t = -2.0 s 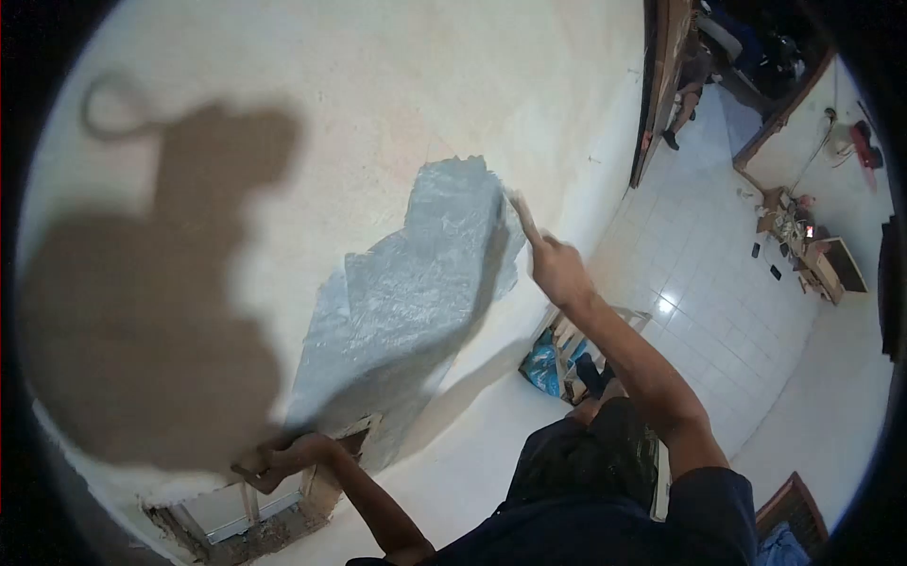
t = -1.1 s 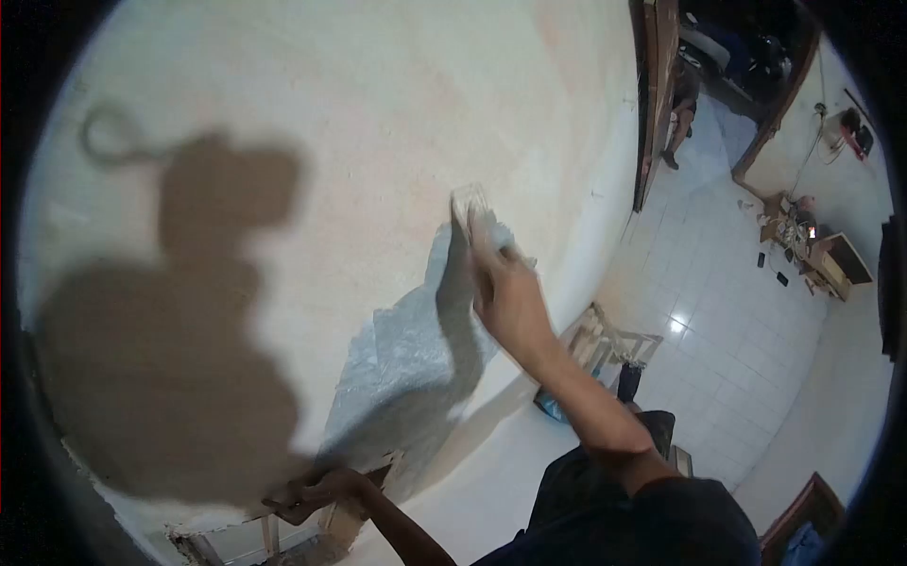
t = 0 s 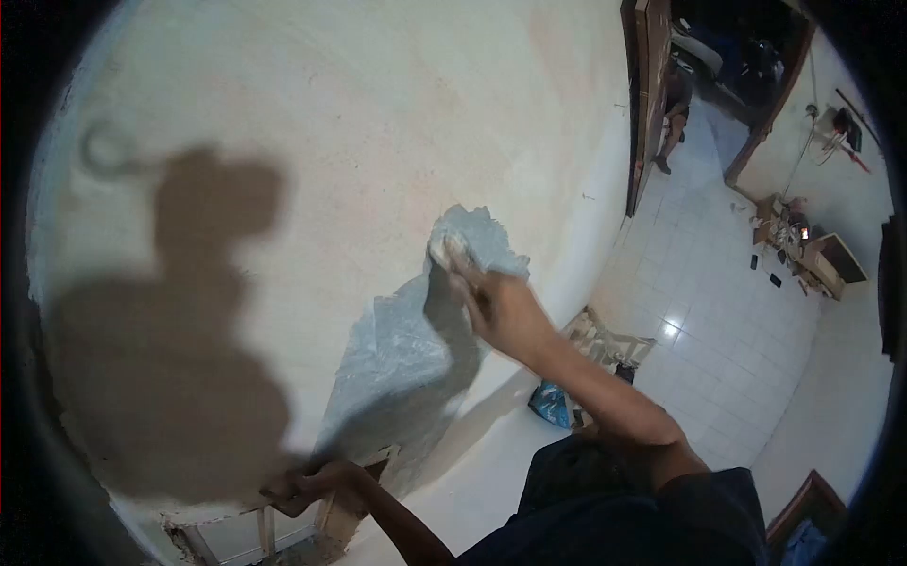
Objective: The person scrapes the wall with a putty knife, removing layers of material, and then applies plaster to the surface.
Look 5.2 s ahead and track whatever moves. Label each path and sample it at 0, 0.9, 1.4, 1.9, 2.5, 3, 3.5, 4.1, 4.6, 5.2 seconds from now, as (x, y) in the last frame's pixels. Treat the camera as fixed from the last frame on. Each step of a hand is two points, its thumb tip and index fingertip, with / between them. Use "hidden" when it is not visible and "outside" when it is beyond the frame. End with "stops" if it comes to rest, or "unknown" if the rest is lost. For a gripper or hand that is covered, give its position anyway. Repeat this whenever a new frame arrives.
putty knife with green and black handle: (461, 272) (468, 240) (481, 238) (489, 250) (547, 326) (588, 376) (483, 259) (450, 302) (503, 257) (467, 228)
left hand: (287, 482)/(269, 482) (286, 482)/(271, 478) (294, 480)/(270, 484) (293, 478)/(268, 493) (299, 457)/(273, 486) (302, 461)/(279, 482) (276, 460)/(251, 490) (281, 455)/(248, 491) (280, 457)/(252, 486) (274, 473)/(254, 505)
right hand: (461, 283)/(460, 250) (453, 261)/(450, 231) (466, 242)/(463, 210) (462, 231)/(456, 198) (530, 318)/(521, 318) (577, 373)/(573, 372) (464, 243)/(470, 187) (425, 285)/(430, 262) (493, 254)/(505, 255) (470, 237)/(463, 170)

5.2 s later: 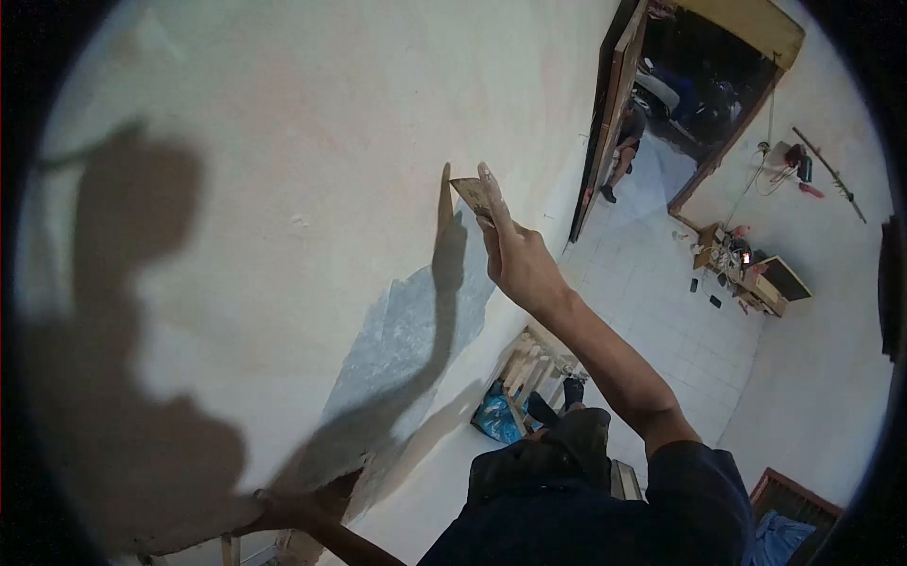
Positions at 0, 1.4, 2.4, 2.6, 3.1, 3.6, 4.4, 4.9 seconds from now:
putty knife with green and black handle: (486, 219) (473, 313) (452, 363) (467, 346) (455, 318) (462, 395) (458, 302) (470, 411)
left hand: (251, 481)/(226, 521) (249, 478)/(220, 510) (254, 468)/(223, 517) (256, 478)/(224, 515) (252, 474)/(217, 512) (252, 465)/(221, 503) stops
right hand: (485, 229)/(492, 167) (465, 294)/(472, 324) (441, 324)/(462, 351) (450, 313)/(456, 338) (440, 284)/(459, 319) (440, 371)/(445, 389) (440, 314)/(441, 339) (446, 377)/(453, 397)

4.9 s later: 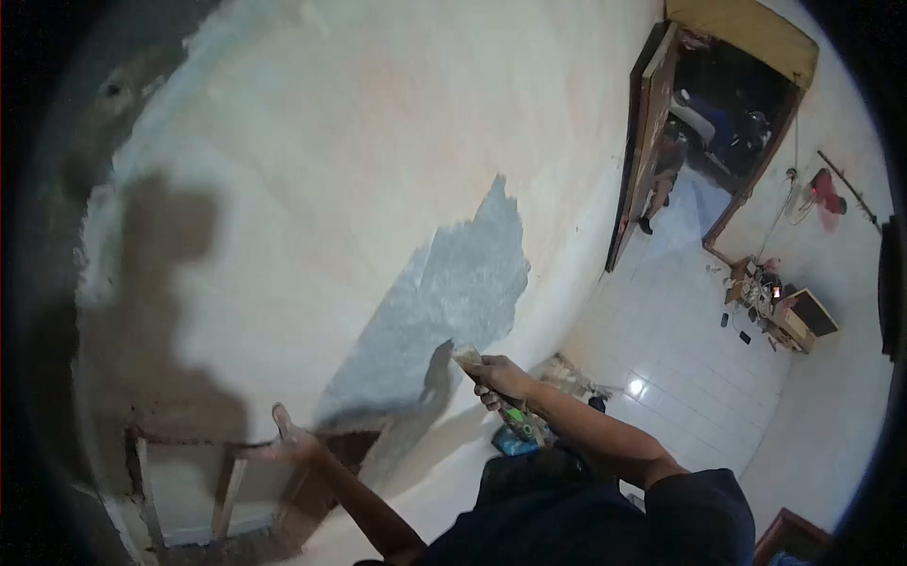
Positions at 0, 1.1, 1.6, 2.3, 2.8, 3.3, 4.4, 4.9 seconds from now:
putty knife with green and black handle: (489, 385) (454, 346) (484, 356) (480, 330) (486, 343) (472, 322) (474, 309) (452, 360)
right hand: (471, 350)/(474, 370) (443, 354)/(447, 336) (479, 341)/(481, 366) (473, 319)/(479, 347) (476, 327)/(487, 347) (473, 318)/(479, 342) (472, 333)/(473, 300) (445, 378)/(435, 362)

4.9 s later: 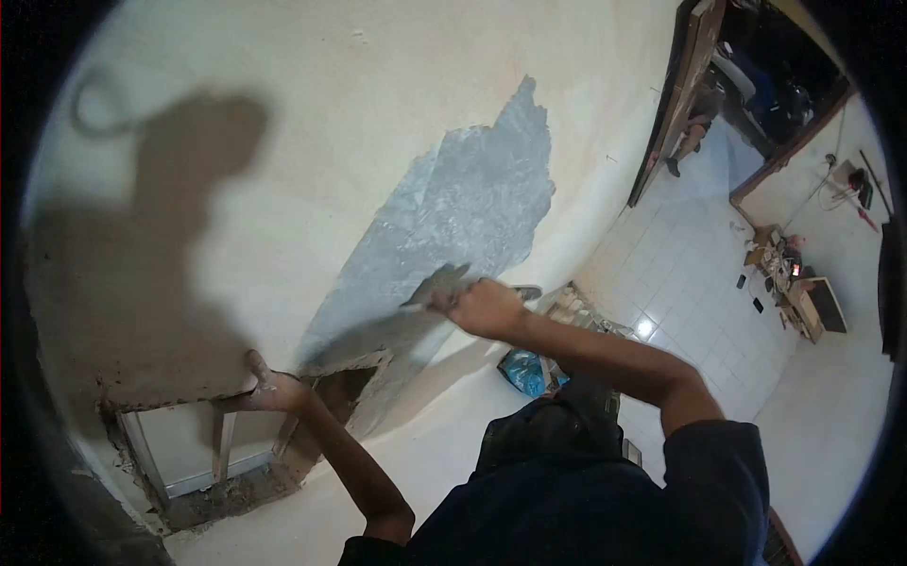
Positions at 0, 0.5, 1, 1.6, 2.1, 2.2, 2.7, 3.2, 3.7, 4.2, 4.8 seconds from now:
putty knife with green and black handle: (461, 290) (585, 208) (509, 252) (471, 285) (421, 422) (457, 314) (606, 323) (646, 367) (608, 370) (641, 339) (655, 334)
left hand: (241, 348)/(206, 385) (239, 350)/(206, 388) (245, 349)/(208, 385) (241, 348)/(206, 382) (249, 337)/(232, 351) (247, 337)/(224, 357) (333, 355)/(296, 375) (619, 368)/(620, 356) (518, 325)/(529, 337) (619, 391)/(631, 340) (633, 366)/(647, 353)
right hand: (452, 311)/(442, 292) (582, 226)/(582, 209) (513, 264)/(503, 252) (481, 300)/(477, 298) (434, 430)/(434, 422) (472, 333)/(466, 325) (609, 319)/(592, 338) (624, 391)/(620, 388) (607, 398)/(615, 372) (638, 366)/(632, 370) (645, 368)/(641, 354)

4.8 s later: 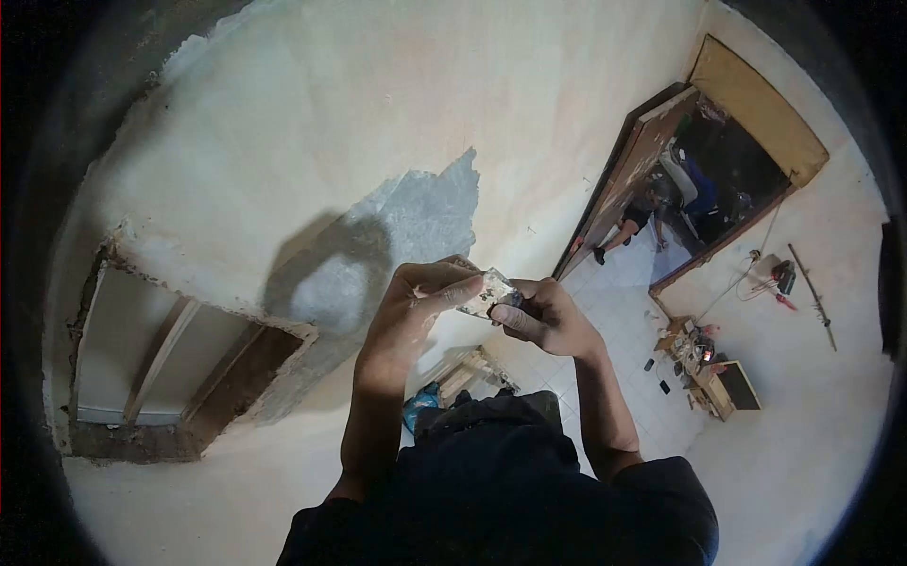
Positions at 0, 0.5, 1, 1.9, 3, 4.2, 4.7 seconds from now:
putty knife with green and black handle: (503, 297) (500, 299) (474, 339) (420, 259) (417, 222) (475, 233) (460, 236)
left hand: (474, 281)/(485, 282) (468, 304)/(470, 285) (460, 279)/(462, 291) (204, 286)/(185, 311) (197, 299)/(188, 308) (207, 298)/(193, 296) (197, 292)/(185, 298)
right hand: (494, 314)/(496, 315) (493, 316)/(491, 318) (481, 344)/(476, 333) (424, 269)/(429, 260) (416, 231)/(421, 228) (482, 234)/(471, 248) (498, 232)/(462, 259)

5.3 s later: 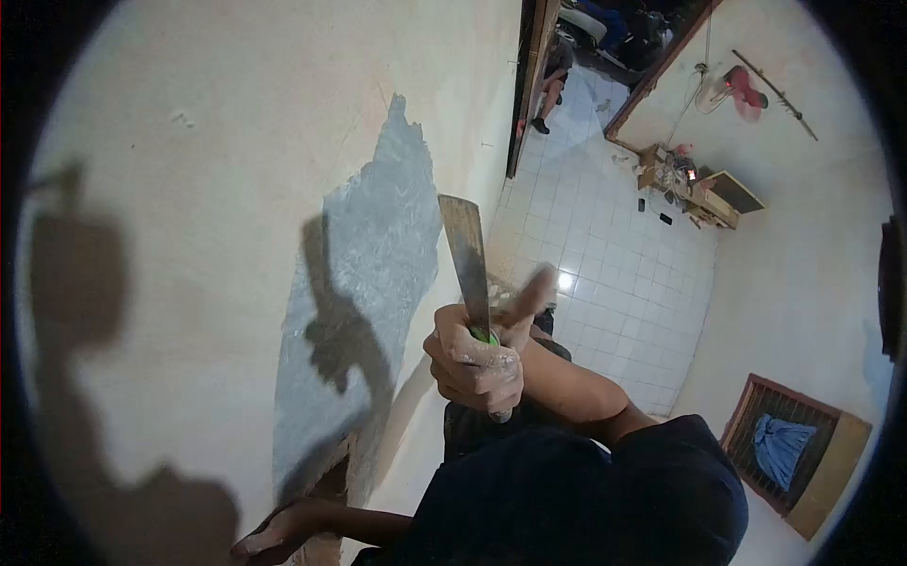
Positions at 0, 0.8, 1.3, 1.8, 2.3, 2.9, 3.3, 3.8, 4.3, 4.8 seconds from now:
putty knife with green and black handle: (478, 304) (446, 223) (419, 173) (411, 154) (457, 267) (417, 189) (406, 185) (447, 200) (398, 216) (446, 378)
right hand: (544, 260)/(516, 358) (448, 213)/(437, 194) (424, 174)/(436, 108) (416, 176)/(429, 99) (459, 282)/(457, 234) (405, 190)/(423, 110) (394, 202)/(416, 124) (441, 207)/(450, 122) (395, 236)/(408, 144) (450, 384)/(417, 350)

